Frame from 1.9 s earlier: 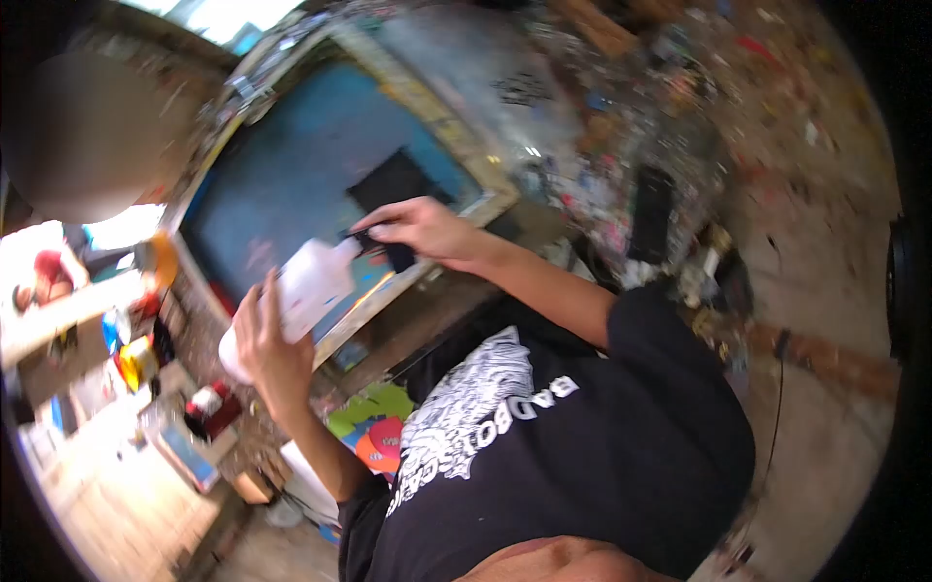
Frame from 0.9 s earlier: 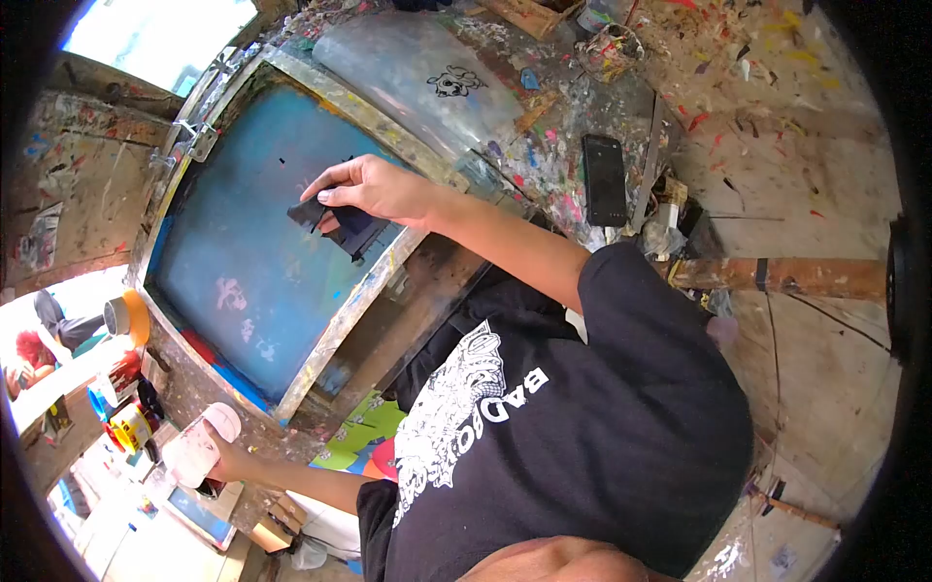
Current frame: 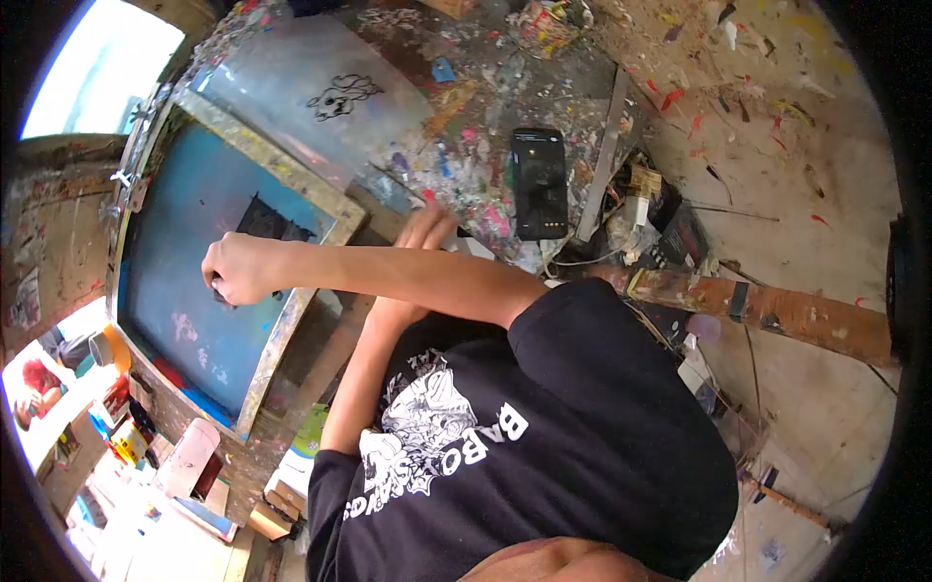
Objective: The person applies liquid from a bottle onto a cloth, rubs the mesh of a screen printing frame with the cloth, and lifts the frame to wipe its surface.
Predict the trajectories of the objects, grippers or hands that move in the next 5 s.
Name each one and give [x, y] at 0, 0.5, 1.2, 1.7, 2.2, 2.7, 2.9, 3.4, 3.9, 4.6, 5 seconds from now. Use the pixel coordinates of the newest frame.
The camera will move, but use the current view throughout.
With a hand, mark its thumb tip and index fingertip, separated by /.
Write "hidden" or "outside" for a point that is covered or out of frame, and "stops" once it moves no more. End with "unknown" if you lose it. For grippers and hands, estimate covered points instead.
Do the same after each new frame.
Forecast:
small dark cloth scrap: [221, 292] [220, 291] [229, 280] [232, 287] [233, 294] [232, 301] [233, 307] [239, 305] [248, 282] [234, 232] [240, 288]
left hand: [455, 272]/[456, 237] [553, 217]/[502, 145] [537, 179]/[509, 146] [527, 177]/[504, 143] [528, 195]/[501, 147] [546, 221]/[505, 147] [546, 222]/[504, 148] [565, 171]/[509, 133] [573, 174]/[504, 141] [274, 364]/[246, 367] [270, 370]/[242, 371]
right hand: [215, 288]/[211, 291] [221, 274]/[210, 285] [231, 263]/[218, 274] [233, 268]/[220, 279] [232, 278]/[224, 287] [231, 284]/[221, 293] [232, 293]/[223, 300] [237, 289]/[230, 295] [231, 278]/[227, 281] [233, 235]/[232, 230] [256, 293]/[251, 299]

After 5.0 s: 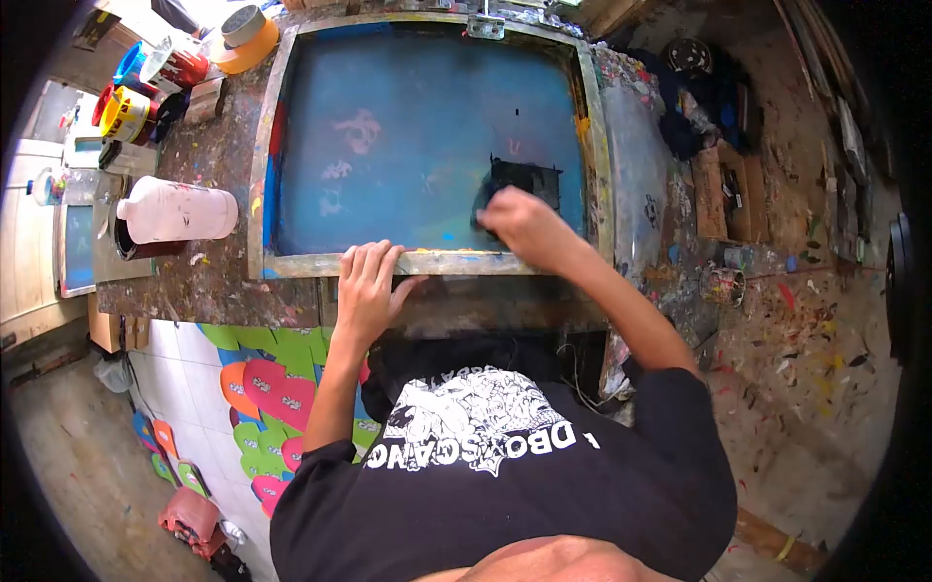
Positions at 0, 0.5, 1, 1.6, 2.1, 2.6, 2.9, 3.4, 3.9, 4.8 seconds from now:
small dark cloth scrap: [491, 208] [481, 174] [485, 141] [538, 207] [556, 151] [542, 177] [542, 169] [516, 216] [526, 223] [535, 108]
right hand: [499, 228]/[486, 223] [504, 210]/[490, 209] [514, 181]/[500, 181] [543, 215]/[531, 215] [565, 182]/[551, 178] [555, 195]/[544, 193] [553, 185]/[544, 180] [530, 241]/[521, 237] [540, 246]/[534, 242] [540, 109]/[535, 100]

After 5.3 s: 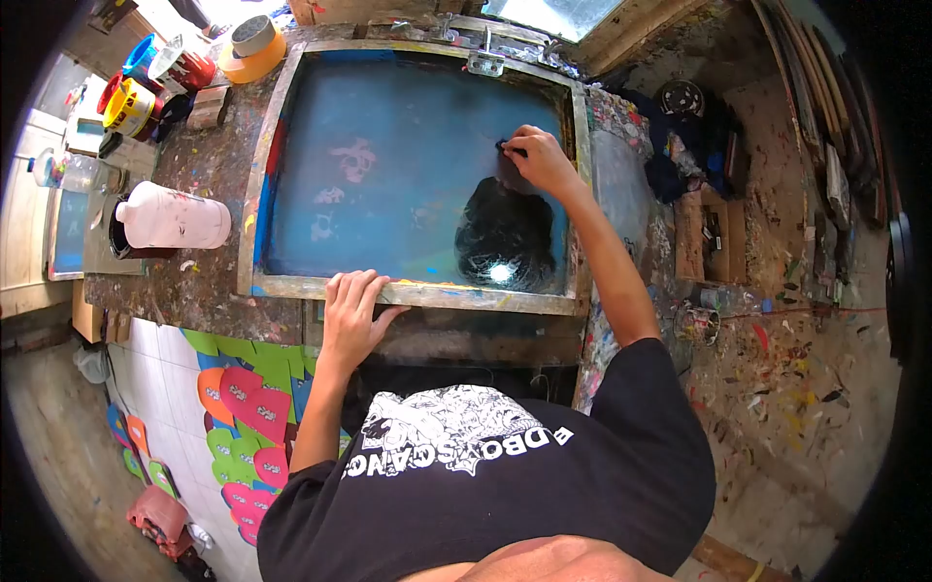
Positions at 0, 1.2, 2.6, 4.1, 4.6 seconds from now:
small dark cloth scrap: [508, 148] [503, 159] [509, 219] [498, 176] [481, 213]
right hand: [509, 153]/[505, 147] [520, 171]/[503, 163] [527, 231]/[509, 226] [510, 185]/[496, 181] [502, 225]/[482, 220]

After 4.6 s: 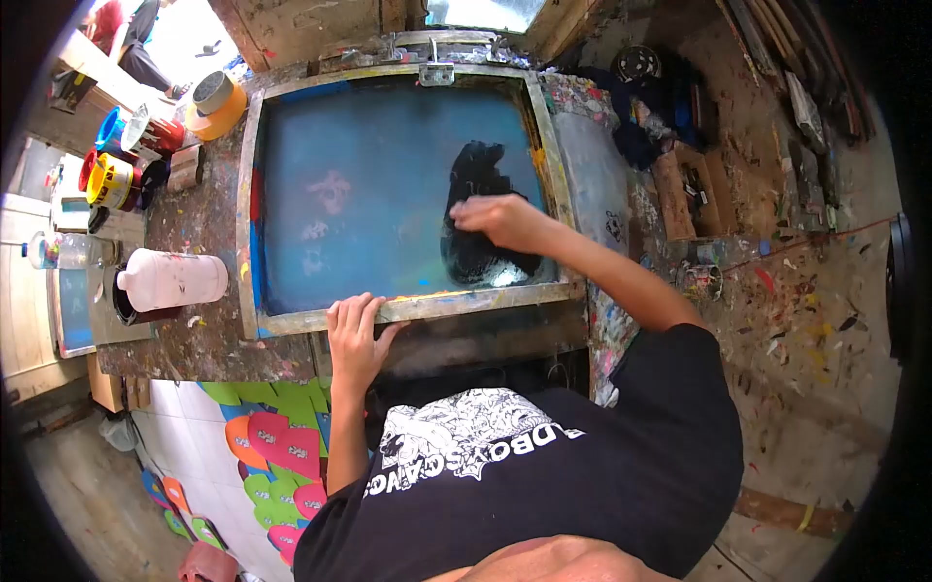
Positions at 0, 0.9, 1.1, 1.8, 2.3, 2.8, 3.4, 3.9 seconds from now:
small dark cloth scrap: [460, 218] [483, 249] [523, 215] [498, 189] [310, 120] [182, 29] hidden hidden
left hand: [395, 324]/[378, 300] [395, 324]/[379, 298] [396, 323]/[379, 301] [396, 326]/[379, 301] [397, 327]/[379, 300] [399, 336]/[387, 310] outside outside
right hand: [482, 225]/[462, 224] [508, 255]/[489, 258] [542, 220]/[527, 225] [508, 200]/[500, 197] [329, 124]/[307, 111] [191, 26]/[189, 14] [305, 147]/[293, 115] [514, 245]/[505, 232]

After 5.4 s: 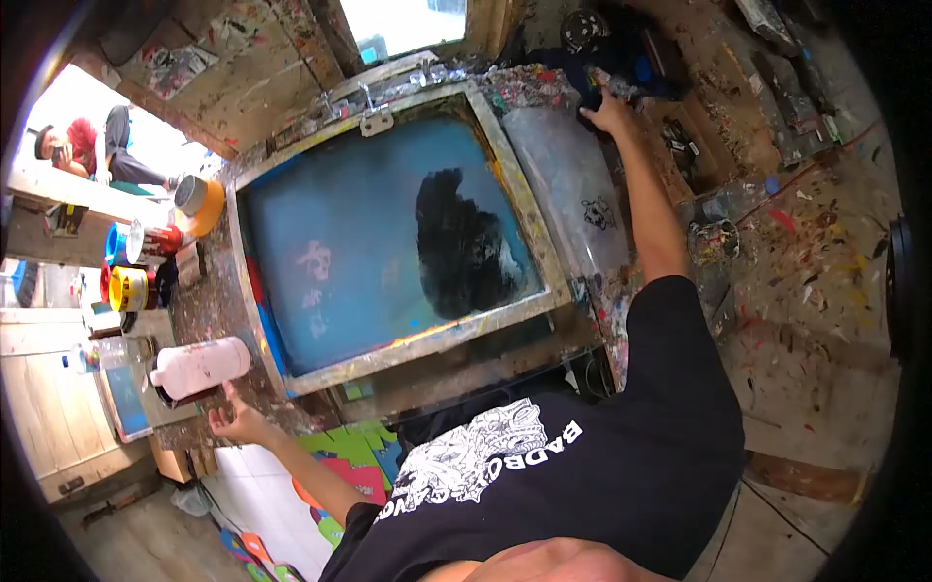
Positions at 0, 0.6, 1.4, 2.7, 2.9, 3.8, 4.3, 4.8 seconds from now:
white plastic bottle: [201, 365] [200, 362] [255, 367] [335, 318] [325, 317] [287, 301] [191, 340] [193, 339]
navy blue cloth scrap: [597, 105] [624, 88] [508, 217] [425, 282] [420, 280] [413, 274] [479, 237] [469, 171]
left hand: [225, 382]/[213, 410] [213, 342]/[181, 356] [307, 365]/[251, 359] [332, 342]/[312, 291] [321, 334]/[306, 280] [302, 326]/[255, 291] [210, 323]/[186, 337] [400, 367]/[369, 350]
right hand: [582, 109]/[606, 87] [613, 70]/[625, 66] [519, 204]/[495, 181] [432, 271]/[420, 253] [431, 263]/[418, 249] [431, 249]/[412, 244] [490, 240]/[484, 215] [459, 170]/[456, 163]

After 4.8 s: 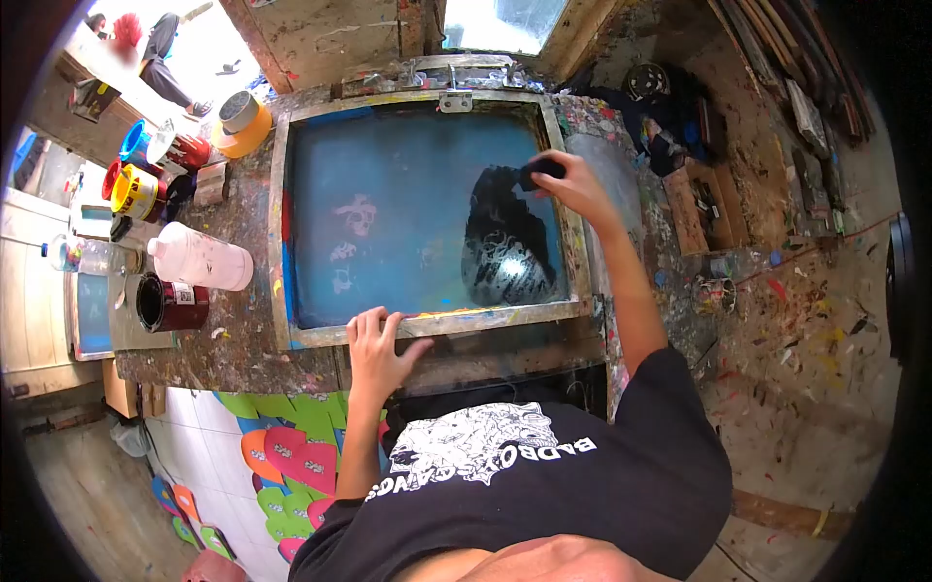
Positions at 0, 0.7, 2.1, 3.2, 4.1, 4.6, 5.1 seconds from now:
navy blue cloth scrap: [540, 173] [481, 245] [522, 283] [514, 178] [479, 184] [471, 182] [471, 288]
right hand: [533, 169]/[529, 163] [502, 249]/[483, 255] [539, 275]/[525, 280] [515, 214]/[512, 205] [488, 245]/[472, 241] [490, 197]/[466, 195] [487, 276]/[473, 279]

